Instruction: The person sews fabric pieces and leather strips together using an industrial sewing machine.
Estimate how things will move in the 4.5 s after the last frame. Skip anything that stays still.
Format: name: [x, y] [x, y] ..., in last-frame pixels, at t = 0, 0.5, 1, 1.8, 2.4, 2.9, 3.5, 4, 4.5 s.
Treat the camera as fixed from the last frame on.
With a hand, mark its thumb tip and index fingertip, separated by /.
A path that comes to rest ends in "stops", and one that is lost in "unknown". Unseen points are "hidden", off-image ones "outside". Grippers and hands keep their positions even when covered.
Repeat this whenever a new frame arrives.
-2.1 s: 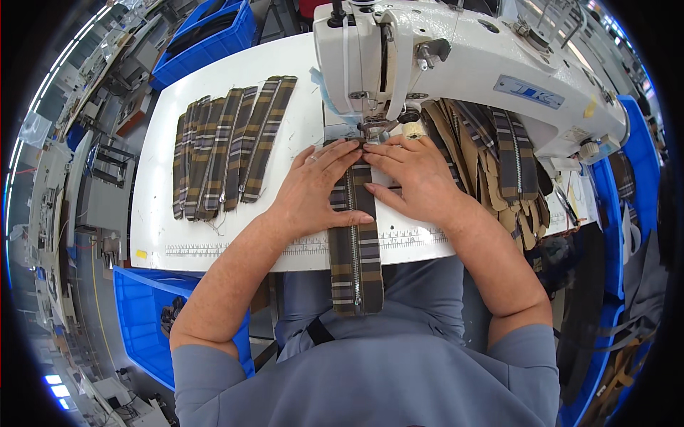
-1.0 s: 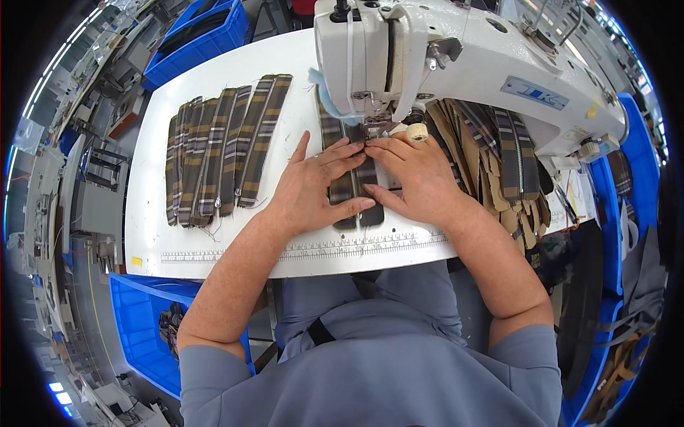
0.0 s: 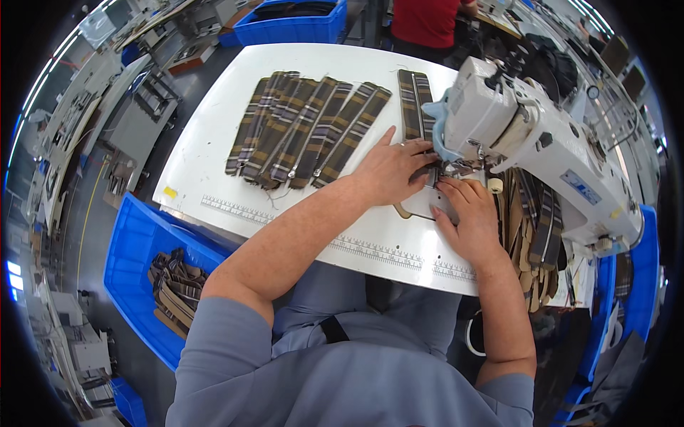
plaid zippered fabric strip: [417, 120] [371, 157] [305, 124] [292, 121] stops
plaid zippered fabric strip: [546, 224] [546, 224] [546, 224] [552, 235] [416, 255] [416, 250] [414, 241] [416, 221] [422, 182]
pile of plaid zippered strips: [299, 128] [291, 127] [257, 120] [246, 121] stops
left hand: [423, 178]/[428, 159] [374, 197]/[379, 165] [301, 149]/[303, 118] unknown
right hand: [438, 211]/[443, 187] [442, 211]/[444, 185] [442, 210]/[444, 188] [544, 221]/[550, 216] [395, 290]/[411, 288] [425, 226]/[433, 203] [423, 225]/[438, 189] [426, 221]/[439, 187] [428, 219]/[440, 187]

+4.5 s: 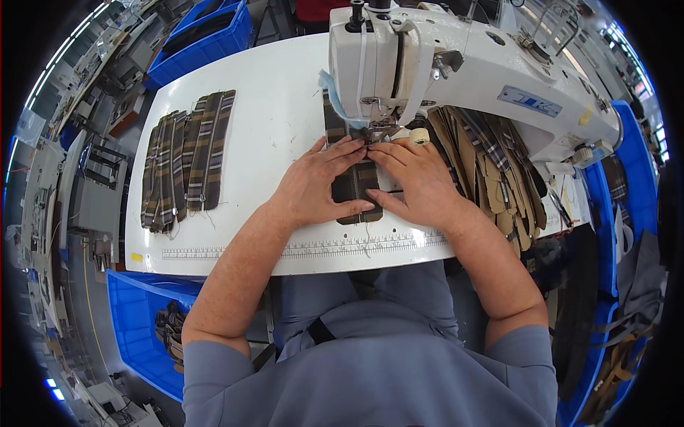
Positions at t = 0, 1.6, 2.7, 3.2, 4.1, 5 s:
plaid zippered fabric strip: [351, 158] [286, 265] [361, 219] [359, 191] [340, 116] [259, 125]
left hand: [368, 210]/[360, 152] [289, 239]/[293, 220] [363, 191]/[351, 146] [364, 197]/[356, 148] [355, 172]/[359, 153] [257, 166]/[262, 158]
right hand: [374, 193]/[376, 154] [378, 183]/[377, 158] [374, 185]/[373, 157] [373, 186]/[373, 156] [374, 185]/[376, 157] [496, 161]/[498, 146]

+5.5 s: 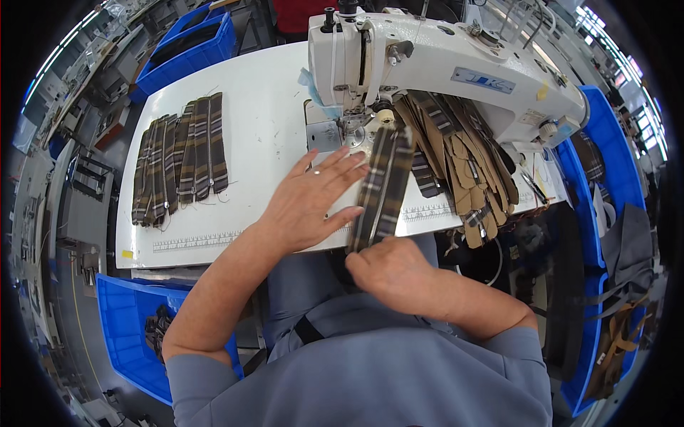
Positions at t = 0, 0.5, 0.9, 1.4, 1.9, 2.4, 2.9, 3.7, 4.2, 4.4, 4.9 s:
plaid zippered fabric strip: [383, 192] [342, 213] [341, 208] [337, 198] [332, 162] [321, 123] [306, 98] [318, 230] [338, 211] [337, 207] [336, 200]
left hand: [350, 209]/[357, 167] [347, 229]/[336, 172] [345, 232]/[334, 152] [344, 225]/[334, 146] [343, 218]/[337, 155] [337, 176]/[338, 154] [328, 139]/[325, 130] [294, 252]/[328, 238] [341, 203]/[331, 146] stops
right hand: [365, 271]/[370, 267] [356, 182]/[351, 157] [349, 178]/[349, 151] [350, 175]/[349, 147] [350, 177]/[351, 148] [350, 176]/[351, 147] [351, 173]/[351, 148] [356, 165]/[355, 149] [348, 176]/[346, 151] stops

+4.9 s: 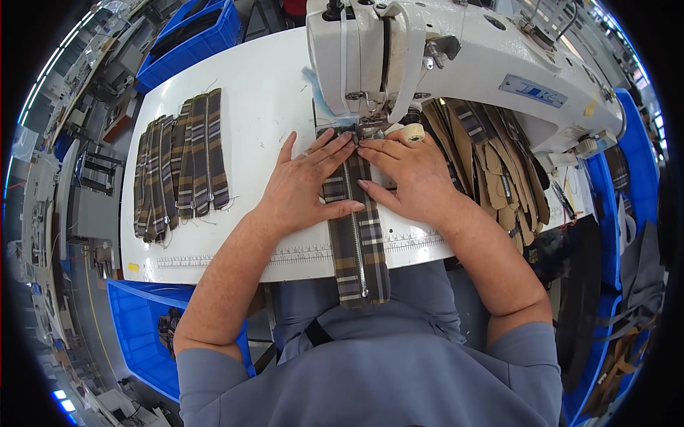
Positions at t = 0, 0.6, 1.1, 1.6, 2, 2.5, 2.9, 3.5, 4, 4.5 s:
plaid zippered fabric strip: [352, 213] [344, 158] [325, 109] [304, 90] [219, 137] [206, 153] stops
plaid zippered fabric strip: hidden hidden hidden hidden [492, 135] [382, 240] [363, 240] [355, 225] [348, 179] [336, 135]
left hand: [358, 210]/[349, 143] [358, 213]/[350, 155] [347, 170]/[351, 148] [325, 140]/[342, 128] [231, 184]/[240, 168] [379, 235]/[390, 182] [362, 235]/[351, 171] [358, 222]/[348, 146] [356, 220]/[351, 152] [354, 202]/[351, 151]
right hand: [365, 184]/[365, 153] [364, 186]/[366, 152] [367, 181]/[367, 151] [429, 141]/[437, 122] [474, 130]/[476, 118] [363, 330]/[366, 321] [372, 202]/[368, 163] [365, 186]/[366, 151] stops

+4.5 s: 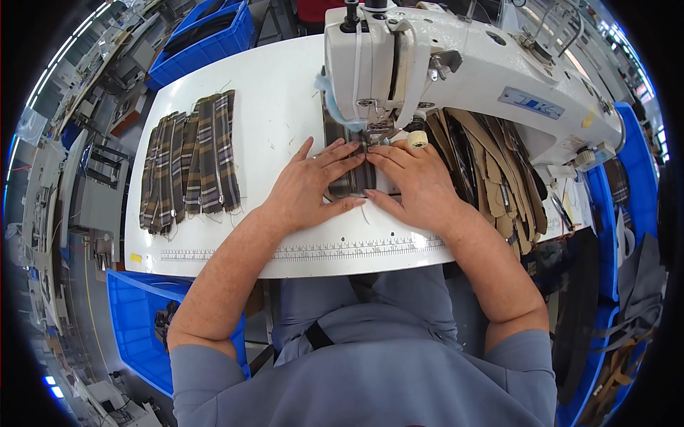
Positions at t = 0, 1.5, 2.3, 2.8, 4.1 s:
plaid zippered fabric strip: [344, 141] [357, 249] [357, 226] [355, 188] [315, 98]
left hand: [359, 206]/[358, 157] [341, 263]/[355, 250] [363, 227]/[353, 147] [365, 229]/[361, 162] [329, 144]/[346, 133]
right hand: [372, 192]/[375, 157] [373, 194]/[366, 168] [370, 187]/[372, 159] [371, 192]/[375, 159] [449, 160]/[462, 149]

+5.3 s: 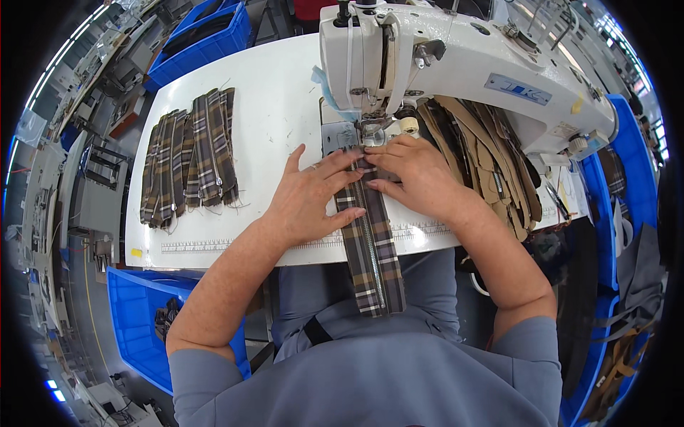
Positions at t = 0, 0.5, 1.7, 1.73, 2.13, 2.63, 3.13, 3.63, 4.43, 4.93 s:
plaid zippered fabric strip: [367, 230] [362, 216] [341, 130] [340, 128] [325, 94] [289, 175] [324, 221] [357, 222] [353, 217] [352, 195]
left hand: [356, 214]/[355, 171] [355, 196]/[351, 149] [353, 194]/[354, 147] [352, 191]/[353, 146] [348, 140]/[339, 128] [302, 201]/[303, 157] [319, 267]/[336, 269] [331, 233]/[343, 217] [356, 228]/[350, 143] [356, 223]/[355, 151]
right hand: [375, 186]/[372, 162] [366, 174]/[367, 151] [367, 179]/[369, 150] [367, 179]/[369, 150] [369, 175]/[369, 151] [371, 173]/[370, 152] [364, 186]/[361, 171] [379, 206]/[392, 214] [369, 186]/[370, 152] [369, 186]/[369, 149]

